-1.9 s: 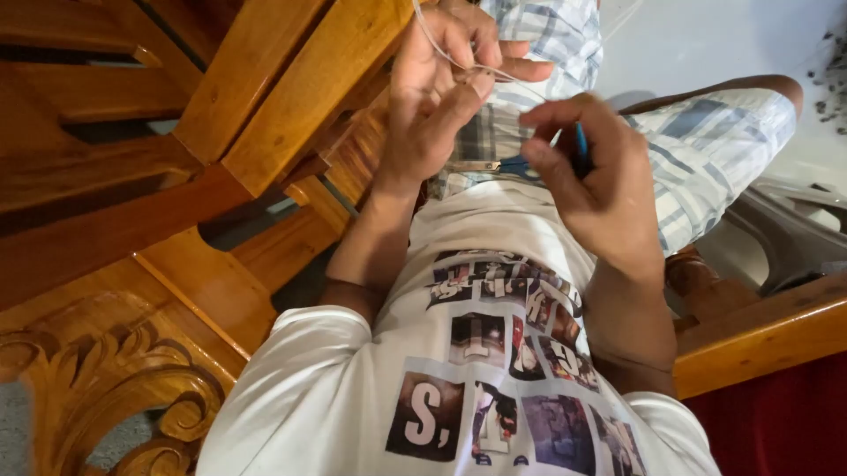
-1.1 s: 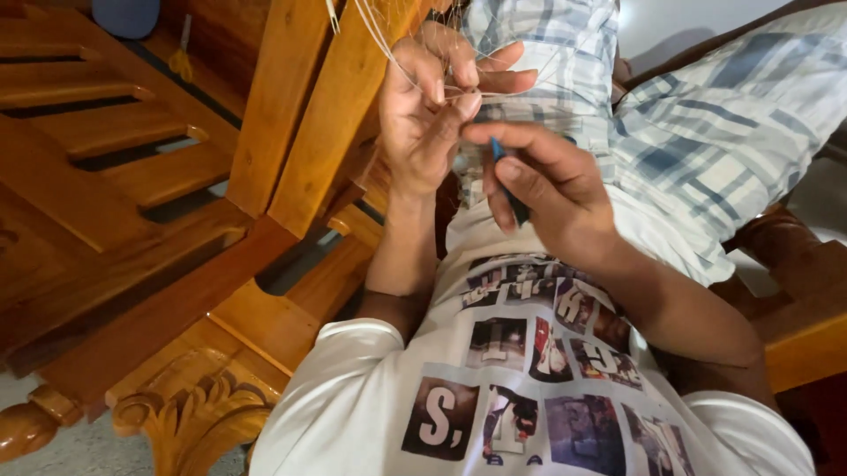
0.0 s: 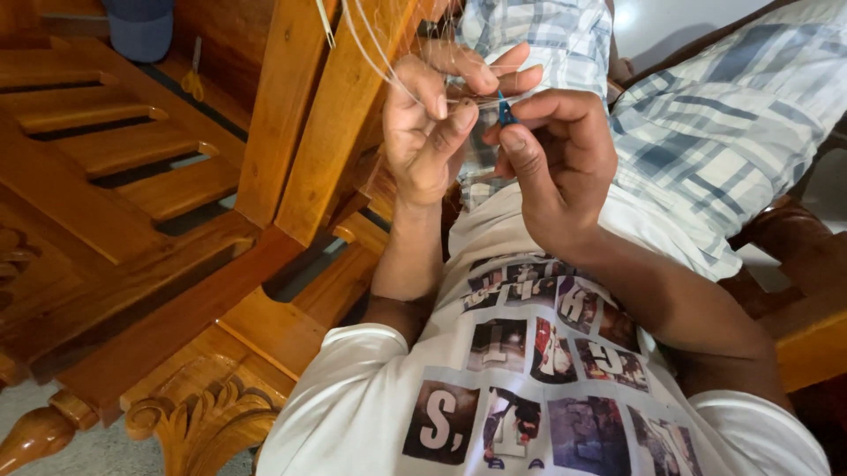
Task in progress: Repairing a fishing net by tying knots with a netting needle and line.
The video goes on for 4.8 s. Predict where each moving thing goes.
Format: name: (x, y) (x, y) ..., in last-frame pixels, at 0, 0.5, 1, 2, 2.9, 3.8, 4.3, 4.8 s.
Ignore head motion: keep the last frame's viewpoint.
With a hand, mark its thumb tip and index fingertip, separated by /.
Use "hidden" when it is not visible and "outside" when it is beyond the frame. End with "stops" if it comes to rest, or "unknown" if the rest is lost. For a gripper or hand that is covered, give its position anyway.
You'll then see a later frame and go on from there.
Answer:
blue netting needle: (506, 115) (472, 126) (440, 180) (445, 175) (478, 133) (499, 107) (477, 108) (437, 133)
clear fishing net with white edge cord: (397, 59) (374, 37) (352, 39) (314, 73) (345, 101) (380, 94) (372, 98) (339, 116)
left hand: (468, 108)/(451, 113) (438, 101)/(413, 110) (409, 100)/(389, 108) (398, 96)/(372, 109) (423, 118)/(401, 122) (478, 132)/(442, 130) (470, 122)/(439, 133) (435, 150)/(410, 144)
right hand: (514, 130)/(523, 118) (476, 148)/(488, 128) (436, 197)/(434, 172) (439, 186)/(444, 150) (470, 133)/(485, 106) (508, 125)/(537, 110) (505, 155)/(513, 155) (496, 161)/(518, 129)

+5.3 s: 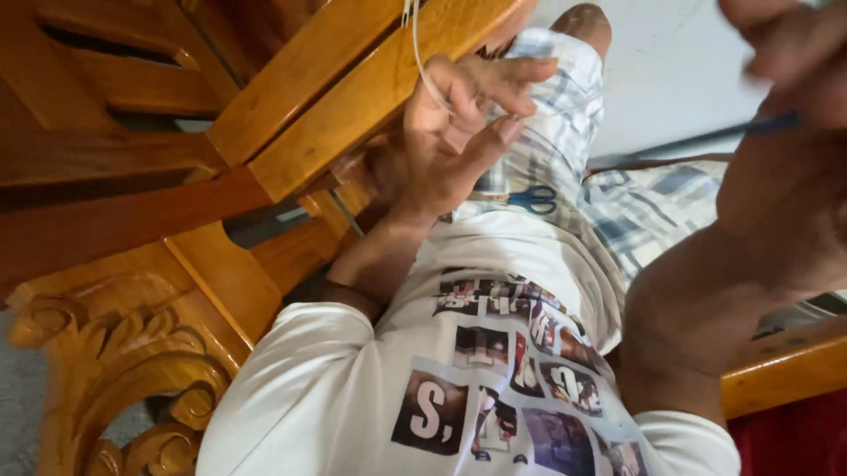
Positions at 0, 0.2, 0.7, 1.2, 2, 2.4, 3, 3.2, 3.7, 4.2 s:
blue netting needle: (613, 116) (631, 114) (676, 109) (761, 101) (573, 135) (494, 268) (593, 166) (724, 208) (695, 218) (776, 320)
clear fishing net with white edge cord: (423, 69) (432, 60) (480, 58) (473, 54) (499, 52) (500, 60) (498, 58) (494, 64) (496, 79) (493, 89)
left hand: (517, 121)/(483, 119) (514, 117)/(483, 118) (557, 125)/(517, 108) (551, 125)/(516, 115) (566, 151)/(527, 130) (574, 147)/(539, 129) (572, 146)/(532, 129) (575, 142)/(536, 131) (569, 138)/(536, 131) (565, 142)/(531, 129)

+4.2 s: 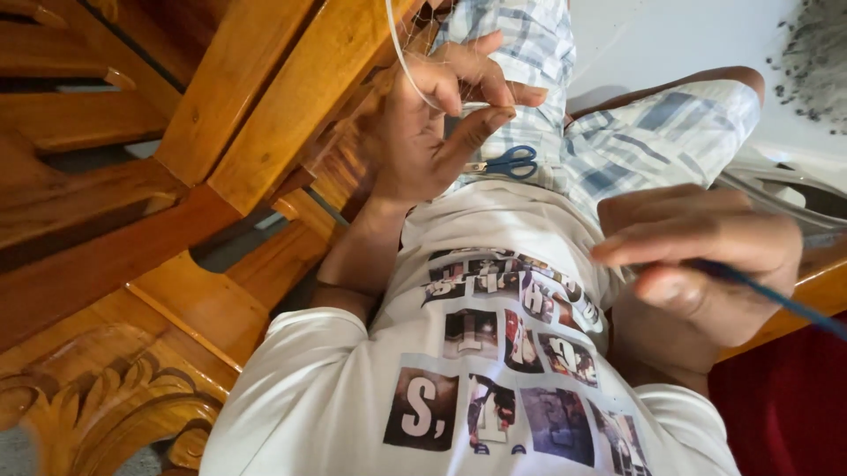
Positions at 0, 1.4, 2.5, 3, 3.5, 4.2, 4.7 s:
blue netting needle: (754, 287) (591, 95) (537, 74) (609, 112) (685, 96) outside outside
clear fishing net with white edge cord: (408, 69) (395, 68) (416, 14) (400, 20) (401, 8) (385, 1) outside
left hand: (501, 114)/(461, 107) (463, 107)/(441, 105) (486, 84)/(462, 78) (484, 81)/(460, 78) (494, 80)/(466, 71) (473, 61)/(456, 38) (476, 43)/(434, 40)
right hand: (638, 287)/(600, 252) (593, 107)/(567, 85) (493, 100)/(488, 56) (560, 139)/(589, 82) (612, 80)/(562, 69) (766, 5)/outside outside

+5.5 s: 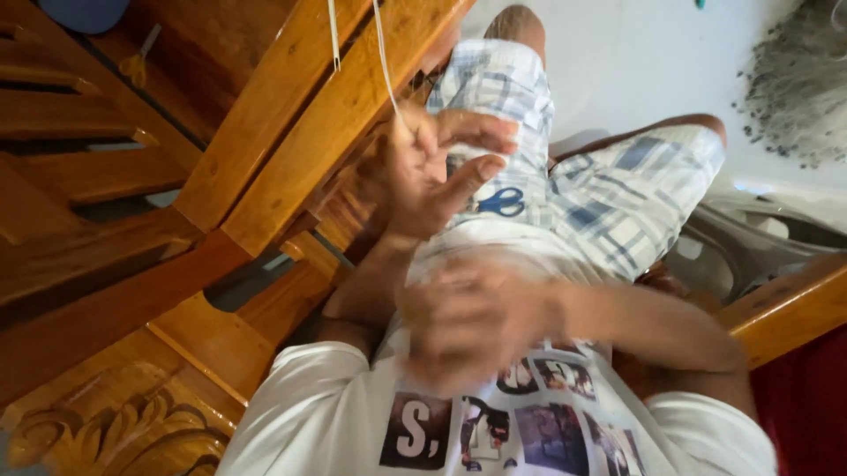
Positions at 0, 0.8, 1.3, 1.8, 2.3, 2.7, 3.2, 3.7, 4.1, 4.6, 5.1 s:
blue netting needle: hidden (552, 141) (551, 154) (511, 179) (570, 219) (528, 250) (520, 259) (532, 207) (545, 151) stops
clear fishing net with white edge cord: (390, 82) (395, 104) (405, 105) (416, 108) (406, 109) (402, 113) (415, 120) (422, 126) (426, 125) (437, 99) (422, 92)
left hand: (501, 154)/(453, 137) (505, 200)/(445, 146) (483, 180)/(450, 151) (481, 174)/(460, 158) (494, 153)/(452, 155) (488, 155)/(446, 158) (488, 159)/(449, 169) (516, 189)/(456, 176) (492, 163)/(465, 178) (493, 160)/(465, 155) (489, 133)/(462, 139)
right hand: (401, 297)/(411, 295) (528, 129)/(541, 136) (524, 145)/(538, 145) (523, 186)/(527, 176) (544, 207)/(552, 183) (536, 236)/(509, 225) (533, 237)/(499, 235) (487, 326)/(473, 261) (543, 141)/(555, 118) (499, 164)/(498, 146) (542, 231)/(559, 235)

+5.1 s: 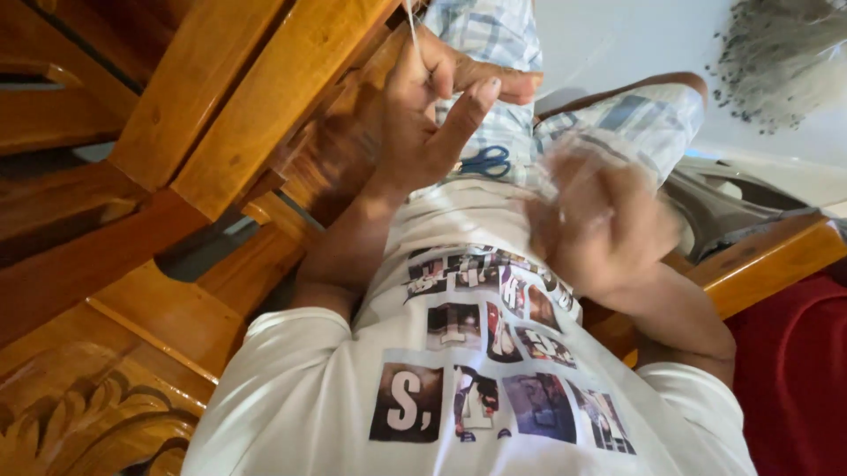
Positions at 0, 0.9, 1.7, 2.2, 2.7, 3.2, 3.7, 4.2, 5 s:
blue netting needle: (554, 103) (557, 108) (542, 97) (532, 89) (474, 168) (539, 182) (531, 223) (527, 252) (542, 180)
clear fishing net with white edge cord: (413, 29) (416, 49) (409, 43) (403, 47) (420, 48) (426, 54) (432, 57) (433, 57) (430, 51)
left hand: (493, 83)/(458, 91) (497, 118)/(449, 106) (512, 120)/(458, 98) (492, 88)/(444, 101) (496, 91)/(460, 97) (522, 111)/(470, 99) (522, 111)/(462, 103) (513, 109)/(460, 105) (503, 84)/(465, 95)
right hand: (530, 198)/(549, 201) (568, 98)/(576, 87) (394, 334)/(397, 333) (545, 66)/(563, 88) (487, 185)/(492, 163) (543, 167)/(539, 149) (533, 208)/(509, 190) (525, 235)/(507, 206) (602, 119)/(588, 82)

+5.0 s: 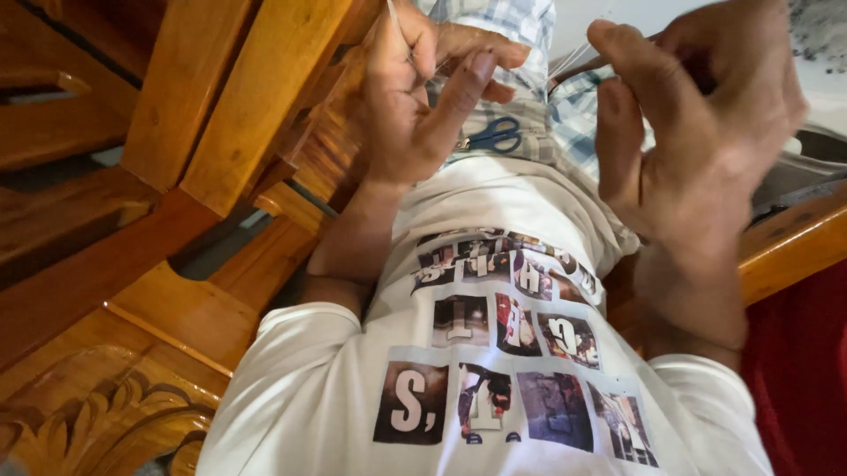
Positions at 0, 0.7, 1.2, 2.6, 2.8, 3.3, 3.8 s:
blue netting needle: (535, 161) (546, 54) (488, 352) (605, 50) (622, 48) (660, 19) (618, 8)
clear fishing net with white edge cord: (394, 21) outside outside (487, 53) (489, 26) (507, 17) (489, 40)
left hand: (480, 53)/(443, 68) (505, 34)/(454, 54) (513, 20)/(461, 47) (460, 39)/(441, 6) (477, 8)/outside outside (441, 12)/(464, 13)
right hand: (603, 84)/(590, 39) (556, 60)/(562, 31) (464, 314)/(460, 343) (530, 49)/(529, 45) (553, 35)/(548, 35) (596, 10)/(590, 14) (582, 4)/(567, 14)

